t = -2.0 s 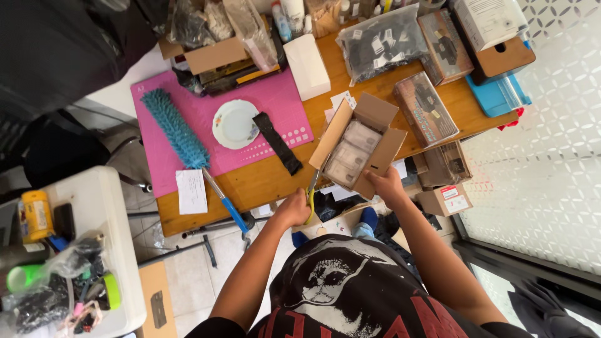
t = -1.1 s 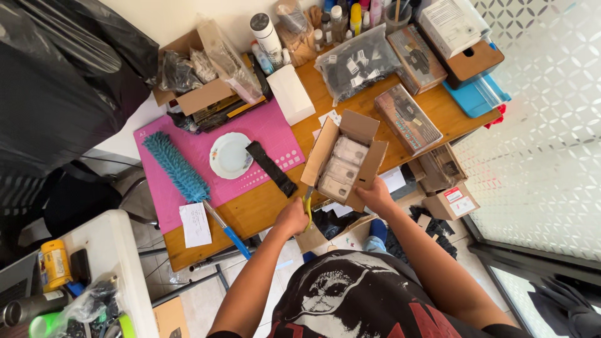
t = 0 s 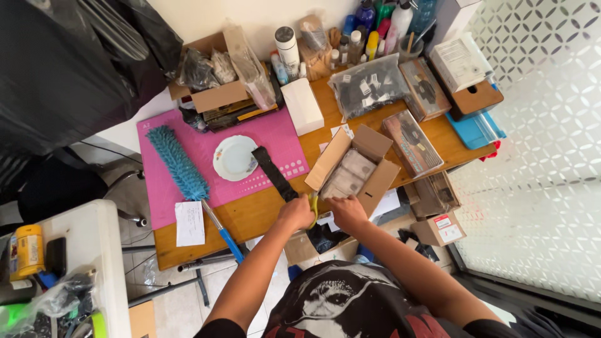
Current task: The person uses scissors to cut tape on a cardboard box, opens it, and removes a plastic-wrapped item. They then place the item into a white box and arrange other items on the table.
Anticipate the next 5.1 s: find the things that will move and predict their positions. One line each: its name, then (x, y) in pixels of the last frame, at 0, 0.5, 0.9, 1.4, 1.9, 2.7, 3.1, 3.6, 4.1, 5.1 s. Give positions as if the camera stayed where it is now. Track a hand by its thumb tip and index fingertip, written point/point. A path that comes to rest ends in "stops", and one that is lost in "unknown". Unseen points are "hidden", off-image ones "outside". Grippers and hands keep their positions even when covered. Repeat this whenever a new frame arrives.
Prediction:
yellow-handled scissors: (315, 198) (319, 194) (322, 192) (321, 192) (323, 186) (323, 184) (321, 193) (325, 182) (325, 178) hidden
small open cardboard box with wrapped items: (351, 171) (354, 170) (354, 171) (353, 172) (354, 170) (357, 168) (364, 162) (373, 156) (360, 160) (361, 155)
left hand: (309, 212)/(303, 202) (313, 205)/(310, 199) (318, 200)/(313, 191) (318, 200)/(307, 185) (324, 194)/(311, 187) (330, 189)/(320, 185) (330, 187)/(321, 179) (336, 183)/(326, 173) (327, 184)/(319, 167) (333, 180)/(323, 174)
right hand: (335, 212)/(326, 201) (339, 213)/(328, 203) (338, 215)/(330, 207) (336, 214)/(328, 204) (337, 211)/(329, 203) (337, 209)/(329, 197) (323, 179)/(312, 164) (335, 179)/(330, 165) (353, 179)/(347, 168) (332, 178)/(335, 172)

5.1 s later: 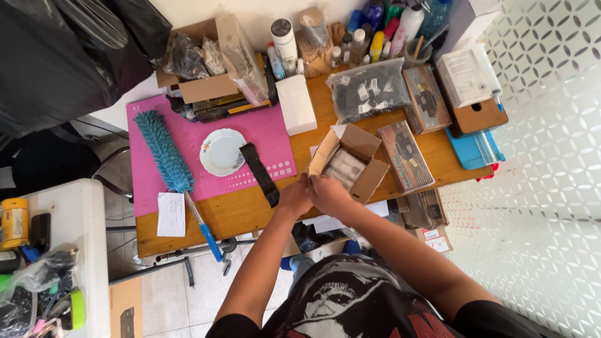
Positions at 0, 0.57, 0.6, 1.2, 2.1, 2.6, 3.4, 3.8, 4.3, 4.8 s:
yellow-handled scissors: hidden hidden hidden (322, 176) (323, 174) (329, 177) (277, 186) (195, 198) (254, 213) (301, 179)
small open cardboard box with wrapped items: (346, 166) (341, 181) (341, 182) (341, 181) (339, 182) (341, 182) (335, 176) (324, 188) (300, 195) (341, 192)
creased cardboard strip: hidden hidden hidden hidden hidden hidden (321, 177) (225, 198) stops
left hand: (315, 188)/(306, 180) (324, 187)/(309, 177) (324, 186)/(309, 176) (329, 180)/(318, 174) (332, 176)/(324, 167) (320, 168)/(319, 162) (279, 203)/(274, 188) (209, 208)/(196, 204) (263, 222)/(262, 224) (311, 189)/(305, 190)
right hand: (313, 188)/(317, 182) (356, 160)/(362, 159) (356, 160)/(362, 159) (363, 163)/(364, 160) (362, 164)/(364, 161) (360, 164)/(363, 161) (320, 197)/(318, 183) (344, 198)/(348, 196) (327, 194)/(340, 188) (341, 227)/(337, 228)

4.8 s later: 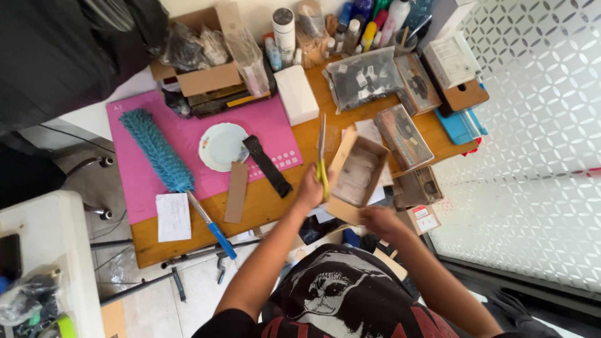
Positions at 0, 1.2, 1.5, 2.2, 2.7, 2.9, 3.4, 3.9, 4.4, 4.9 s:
yellow-handled scissors: (321, 163) (310, 192) (308, 194) (311, 186) (314, 182) (314, 182) (316, 180) (318, 180) (314, 178) (320, 174)
left hand: (333, 171)/(326, 174) (302, 204)/(295, 193) (300, 204)/(296, 194) (301, 195)/(298, 186) (304, 192)/(303, 182) (305, 192)/(302, 184) (307, 189)/(306, 179) (311, 191)/(309, 173) (306, 186)/(302, 172) (317, 186)/(307, 170)
right hand: (361, 207)/(355, 209) (333, 209)/(334, 210) (332, 210)/(335, 211) (362, 175)/(399, 146) (353, 189)/(389, 147) (354, 190)/(390, 148) (352, 191)/(387, 148) (347, 180)/(388, 144) (330, 197)/(334, 193) (331, 200)/(335, 195)

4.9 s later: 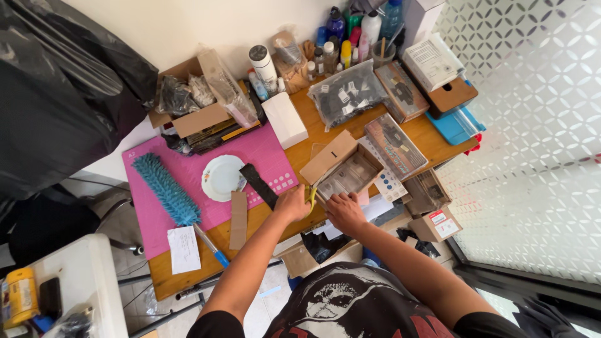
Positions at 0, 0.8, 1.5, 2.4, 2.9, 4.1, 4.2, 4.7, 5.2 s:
yellow-handled scissors: (314, 190) (310, 190) (304, 199) (313, 187) (318, 187) (320, 171) stops
left hand: (311, 203)/(301, 188) (308, 199)/(303, 182) (306, 197)/(303, 185) (312, 193)/(308, 178) (321, 190)/(314, 183) (325, 178)/(316, 171) (326, 176)/(318, 167) (323, 176)/(313, 171) (321, 170)/(314, 165)
right hand: (326, 215)/(330, 209) (327, 214)/(329, 208) (304, 185)/(309, 174) (315, 178)/(311, 176) (363, 155)/(363, 129) (369, 162)/(366, 133) (370, 161)/(366, 132) (369, 165)/(365, 133) (368, 166)/(364, 136)

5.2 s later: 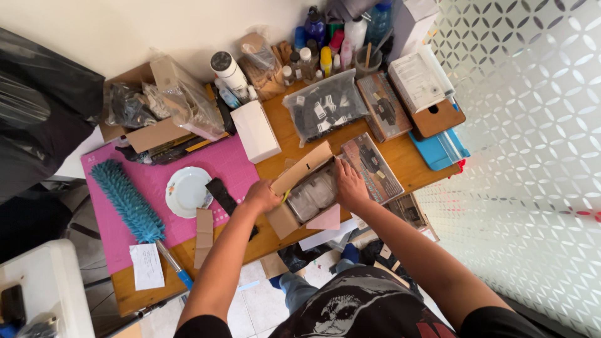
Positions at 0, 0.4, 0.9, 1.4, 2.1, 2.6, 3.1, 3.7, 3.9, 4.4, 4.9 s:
yellow-handled scissors: (285, 195) (293, 205) (291, 205) (292, 202) (299, 194) (255, 175) (220, 263) (249, 267) (255, 275) (270, 255) (267, 252)
small open cardboard box with wrapped items: (311, 193) (316, 196) (316, 197) (316, 196) (310, 197) (307, 198) (317, 185) (313, 190) (300, 204) (293, 206) (291, 206)
long cardboard flap with a slot: hidden hidden hidden hidden (300, 174) (314, 191) (388, 214) hidden hidden hidden hidden
left hand: (289, 195)/(283, 187) (292, 203)/(285, 196) (287, 206)/(291, 185) (288, 206)/(292, 185) (300, 180)/(297, 181) (269, 190)/(257, 178) (236, 271)/(224, 268) (249, 286)/(244, 269) (260, 296)/(248, 280) (281, 271)/(265, 265) (277, 265)/(268, 259)
right hand: (340, 191)/(338, 158) (340, 195)/(335, 158) (341, 194)/(333, 159) (342, 190)/(332, 160) (336, 189)/(330, 157) (335, 184)/(323, 164) (406, 213)/(408, 209) (307, 221)/(306, 218) (279, 233)/(278, 225) (277, 239)/(271, 190) (277, 235)/(270, 193)

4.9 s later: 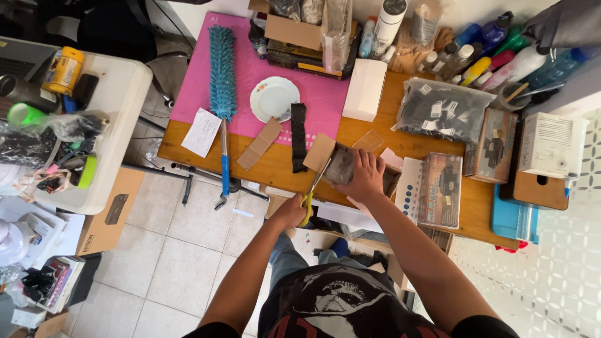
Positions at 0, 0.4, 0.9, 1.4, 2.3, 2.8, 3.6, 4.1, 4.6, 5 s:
yellow-handled scissors: (310, 194) (311, 190) (310, 189) (313, 184) (315, 180) (318, 175) (321, 164) (268, 204) (154, 245) (80, 230)
short cardboard flap: hidden hidden hidden hidden hidden (345, 158) (345, 158) (318, 160) (173, 221) hidden
left hand: (312, 211)/(305, 201) (312, 207)/(303, 200) (307, 205)/(301, 197) (308, 201)/(297, 188) (314, 193)/(302, 177) (313, 186)/(303, 171) (315, 178)/(313, 173) (268, 225)/(265, 208) (160, 259)/(154, 252) (88, 237)/(83, 234)
right hand: (334, 187)/(355, 149) (333, 188)/(355, 150) (332, 188)/(353, 148) (331, 189)/(351, 149) (330, 186)/(351, 148) (330, 186)/(352, 149) (329, 185)/(355, 152) (338, 161)/(356, 154) (270, 211)/(273, 173) (121, 177)/(130, 166)

